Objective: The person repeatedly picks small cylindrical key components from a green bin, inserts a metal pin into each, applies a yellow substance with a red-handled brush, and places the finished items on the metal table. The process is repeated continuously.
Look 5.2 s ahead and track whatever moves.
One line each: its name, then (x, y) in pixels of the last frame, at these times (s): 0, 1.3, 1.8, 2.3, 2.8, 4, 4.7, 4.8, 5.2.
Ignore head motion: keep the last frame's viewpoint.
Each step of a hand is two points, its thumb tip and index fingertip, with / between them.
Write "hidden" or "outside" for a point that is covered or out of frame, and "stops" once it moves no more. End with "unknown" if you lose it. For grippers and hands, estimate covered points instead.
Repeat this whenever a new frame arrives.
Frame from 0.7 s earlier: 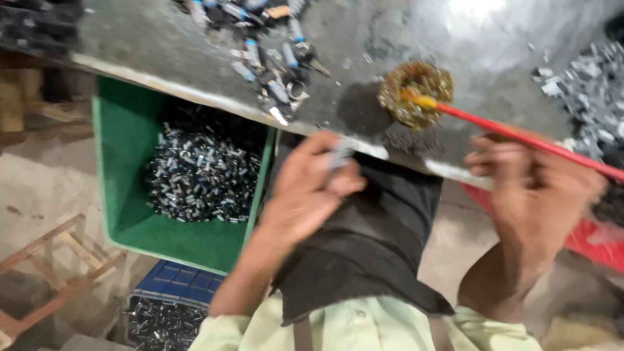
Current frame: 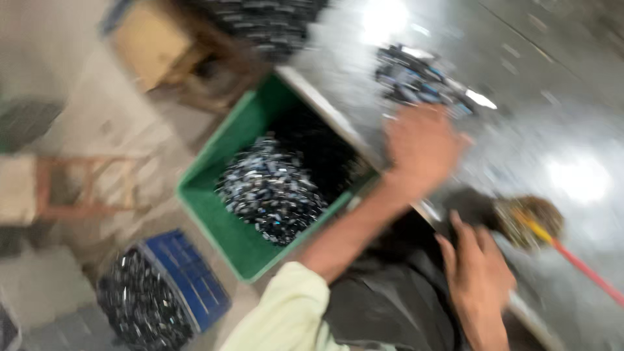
red-handled brush: (585, 270) (585, 270) (585, 270) (585, 270) (585, 270) outside outside outside outside
gray lock cylinder with key: hidden (445, 210) (470, 240) (477, 263) (452, 274) (464, 262) (480, 244) (432, 244) hidden
left hand: (462, 139)/(434, 115) (456, 214)/(454, 205) (475, 246)/(475, 242) (470, 268)/(479, 262) (444, 275)/(454, 270) (448, 264)/(454, 255) (453, 240)/(473, 242) (420, 242)/(446, 239) (389, 183)/(380, 175)
right hand: (439, 239)/(456, 218) (468, 255)/(476, 259) (474, 260)/(482, 262) (483, 274)/(491, 278) (454, 287)/(469, 287) outside/(621, 300) (596, 298)/(586, 286) (533, 291)/(536, 280) (456, 265)/(474, 248)

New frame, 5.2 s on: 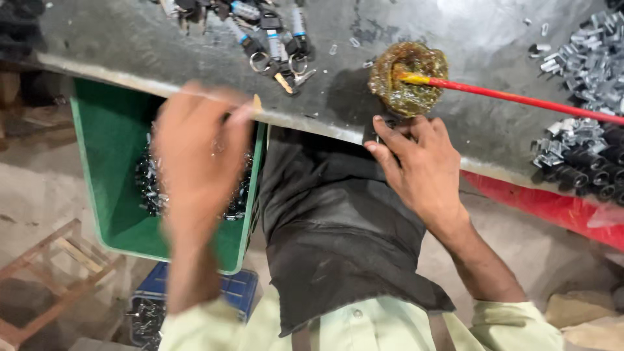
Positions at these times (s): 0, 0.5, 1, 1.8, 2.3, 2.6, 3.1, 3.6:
gray lock cylinder with key: hidden (264, 21) (256, 36) (344, 146) (357, 167) (363, 176) (365, 174) (367, 182)
left hand: (247, 115)/(233, 112) (269, 45)/(270, 32) (247, 50)/(256, 46) (338, 150)/(345, 129) (351, 175)/(358, 160) (357, 182)/(366, 167) (358, 183)/(366, 168) (358, 189)/(368, 177)
right hand: (370, 151)/(377, 124) (352, 157)/(363, 124) (358, 153)/(365, 125) (374, 173)/(385, 166) (380, 173)/(384, 179) (390, 174)/(393, 179) (374, 184)/(384, 177) (377, 193)/(389, 186)

